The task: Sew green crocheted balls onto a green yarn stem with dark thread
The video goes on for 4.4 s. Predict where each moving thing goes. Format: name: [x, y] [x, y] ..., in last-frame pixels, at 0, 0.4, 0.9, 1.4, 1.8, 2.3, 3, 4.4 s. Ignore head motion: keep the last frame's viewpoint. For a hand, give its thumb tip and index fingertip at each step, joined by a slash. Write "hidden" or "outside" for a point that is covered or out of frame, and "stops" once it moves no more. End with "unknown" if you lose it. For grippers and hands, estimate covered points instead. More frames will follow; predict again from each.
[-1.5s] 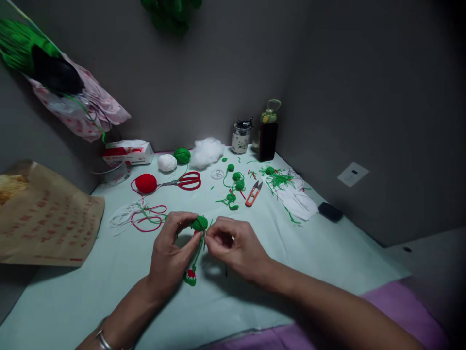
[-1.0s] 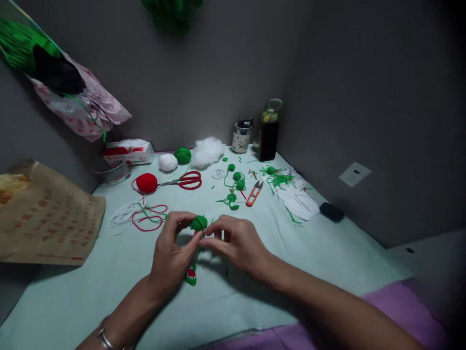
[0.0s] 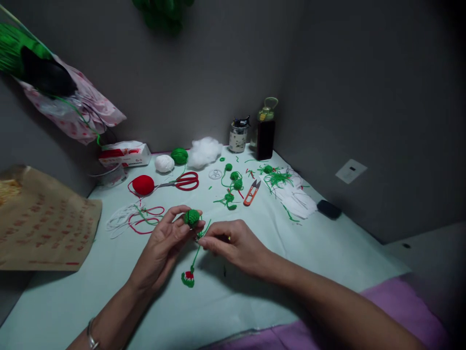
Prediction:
green crocheted ball: [192, 218] [195, 222] [198, 226] [190, 217] [197, 223] [210, 239] [216, 252] [196, 223]
sewing needle: [197, 240] [202, 231] [204, 230] [198, 238] [202, 232] [225, 198] [244, 184] [208, 226]
left hand: [191, 223]/[188, 210] [197, 228]/[190, 214] [202, 232]/[198, 218] [190, 222]/[188, 210] [197, 230]/[197, 217] [212, 246]/[210, 234] [217, 256]/[218, 243] [198, 225]/[197, 213]
right hand: [200, 242]/[205, 253] [204, 233]/[202, 233] [207, 233]/[204, 238] [201, 237]/[204, 241] [205, 230]/[205, 238] [223, 203]/[223, 206] [243, 184]/[252, 191] [215, 228]/[211, 234]

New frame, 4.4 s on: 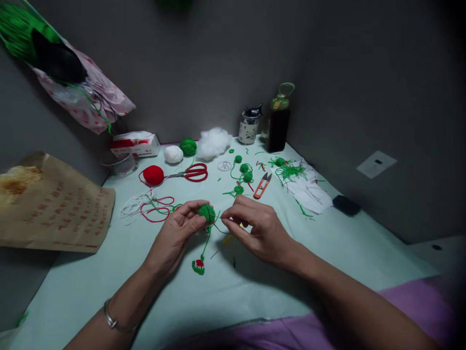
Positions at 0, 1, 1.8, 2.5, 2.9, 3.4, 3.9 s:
green crocheted ball: [207, 214] [206, 213] [208, 216] [206, 214] [205, 214] [210, 221] [217, 227]
sewing needle: [220, 217] [220, 218] [216, 219] [215, 219] [214, 219] [216, 215] [242, 183]
left hand: [209, 216]/[208, 203] [208, 218]/[206, 204] [211, 218]/[205, 209] [209, 217]/[205, 208] [208, 218]/[203, 211] [215, 226]/[213, 218] [222, 232]/[220, 218]
right hand: [227, 219]/[223, 225] [226, 220]/[223, 226] [220, 221]/[218, 227] [220, 220]/[216, 224] [216, 220]/[217, 224] [219, 221]/[218, 226] [243, 185]/[245, 194]

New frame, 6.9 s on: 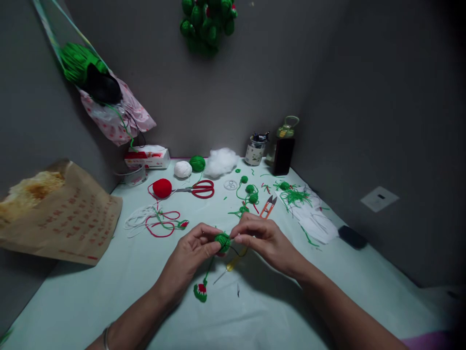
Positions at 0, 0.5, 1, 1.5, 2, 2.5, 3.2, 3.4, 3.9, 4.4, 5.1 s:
green crocheted ball: [223, 242] [223, 241] [221, 240] [223, 242] [218, 237] [219, 244] [217, 236] [216, 235] [215, 236] [219, 241] [225, 250]
sewing needle: [231, 239] [231, 237] [230, 237] [231, 237] [227, 234] [223, 237] [230, 233] [227, 234] [226, 238] [227, 241] [233, 248]
left hand: [222, 242]/[221, 238] [223, 243]/[222, 237] [224, 245]/[220, 237] [224, 245]/[222, 237] [223, 242]/[219, 234] [225, 251]/[225, 243] [221, 241]/[218, 232] [220, 240]/[217, 230] [220, 242]/[217, 231] [223, 248]/[220, 235] [227, 254]/[232, 247]
right hand: [234, 237]/[229, 241] [232, 238]/[231, 242] [233, 236]/[229, 241] [233, 237]/[231, 241] [229, 235]/[227, 237] [227, 247]/[221, 250] [241, 231]/[234, 231] [238, 235]/[231, 236] [239, 241]/[232, 246] [229, 240]/[230, 247] [233, 244]/[235, 251]

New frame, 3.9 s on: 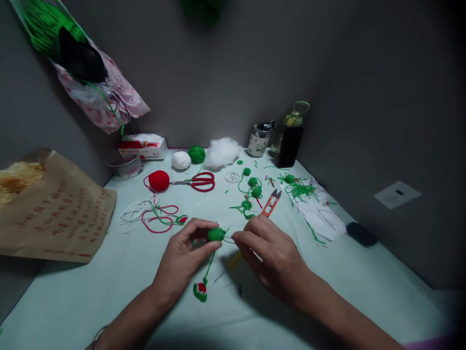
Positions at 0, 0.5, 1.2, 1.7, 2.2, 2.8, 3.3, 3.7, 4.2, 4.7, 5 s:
green crocheted ball: [216, 234] [220, 240] [227, 250] [220, 236] [228, 252] [231, 266] [230, 264] [217, 239] [213, 234] [216, 236] [216, 239]
orange thread snips: [272, 202] [272, 202] [272, 202] [272, 202] [272, 202] [272, 202] [272, 202] [270, 205] [267, 198] [230, 232] [227, 234]
sewing needle: [228, 237] [229, 240] [236, 249] [229, 232] [227, 242] [239, 220] [241, 209] hidden hidden hidden hidden
left hand: [221, 241]/[218, 229] [225, 248]/[222, 234] [230, 255]/[235, 247] [225, 243]/[223, 232] [234, 255]/[239, 246] [238, 261]/[239, 256] [231, 250]/[238, 249] [219, 238]/[221, 218] [216, 236]/[216, 211] [218, 240]/[220, 215] [218, 242]/[223, 218]
right hand: [243, 241]/[235, 247] [232, 240]/[233, 247] [236, 244]/[238, 252] [232, 237]/[229, 234] [230, 246]/[227, 250] [240, 216]/[244, 227] [244, 204]/[246, 210] [271, 200]/[275, 194] [266, 198]/[263, 204] [227, 235]/[232, 245] [224, 239]/[228, 247]

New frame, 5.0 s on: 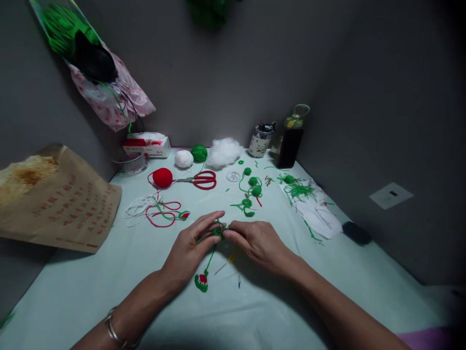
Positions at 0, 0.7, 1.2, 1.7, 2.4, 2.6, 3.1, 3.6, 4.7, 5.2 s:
green crocheted ball: [218, 232] [229, 253] [211, 220] [213, 206] [214, 190] [209, 194] [199, 203] [198, 209] [271, 199] [271, 199]
green yarn stem with red buds: [210, 258] [210, 258] [210, 258] [210, 258] [210, 258] [210, 258] [210, 258] [210, 258] [209, 220] [213, 204]
orange thread snips: [228, 228] [288, 219] stops
black thread spool: [357, 232] [357, 232] [357, 232] [357, 232] [357, 232] [357, 232] [357, 232] [357, 232] [307, 240] [271, 241]
yellow crochet hook: [233, 257] [233, 257] [233, 257] [233, 257] [233, 257] [233, 257] [233, 257] [233, 257] [233, 257] [238, 216]
left hand: [220, 236]/[224, 214] [229, 251]/[235, 225] [220, 213]/[219, 205] [250, 205]/[251, 208] [232, 183]/[234, 186] [230, 197]/[224, 200] [203, 205]/[206, 198] [190, 209]/[193, 207] [222, 217]/[224, 211] [235, 217]/[234, 220]
right hand: [225, 233]/[228, 241] [240, 230]/[225, 219] [251, 210]/[246, 215] [253, 211]/[250, 216] [263, 205]/[255, 207] [266, 236]/[257, 235] [261, 215]/[255, 206] [244, 189]/[242, 193] [300, 215]/[285, 221] [267, 243]/[262, 243]

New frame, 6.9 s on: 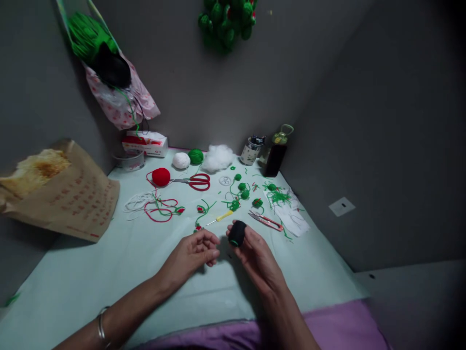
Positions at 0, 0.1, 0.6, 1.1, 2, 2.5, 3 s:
black thread spool: [237, 233] [235, 239] [223, 275] [208, 278] [240, 271] [303, 261] [287, 261]
left hand: [222, 251]/[219, 244] [223, 255]/[219, 242] [217, 258]/[213, 260] [202, 265]/[197, 261] [120, 238]/[120, 245] unknown
right hand: [244, 228]/[235, 224] [243, 233]/[233, 227] [231, 263]/[224, 248] [214, 264]/[209, 249] [242, 266]/[235, 255] [308, 254]/[298, 247] [296, 252]/[279, 237]

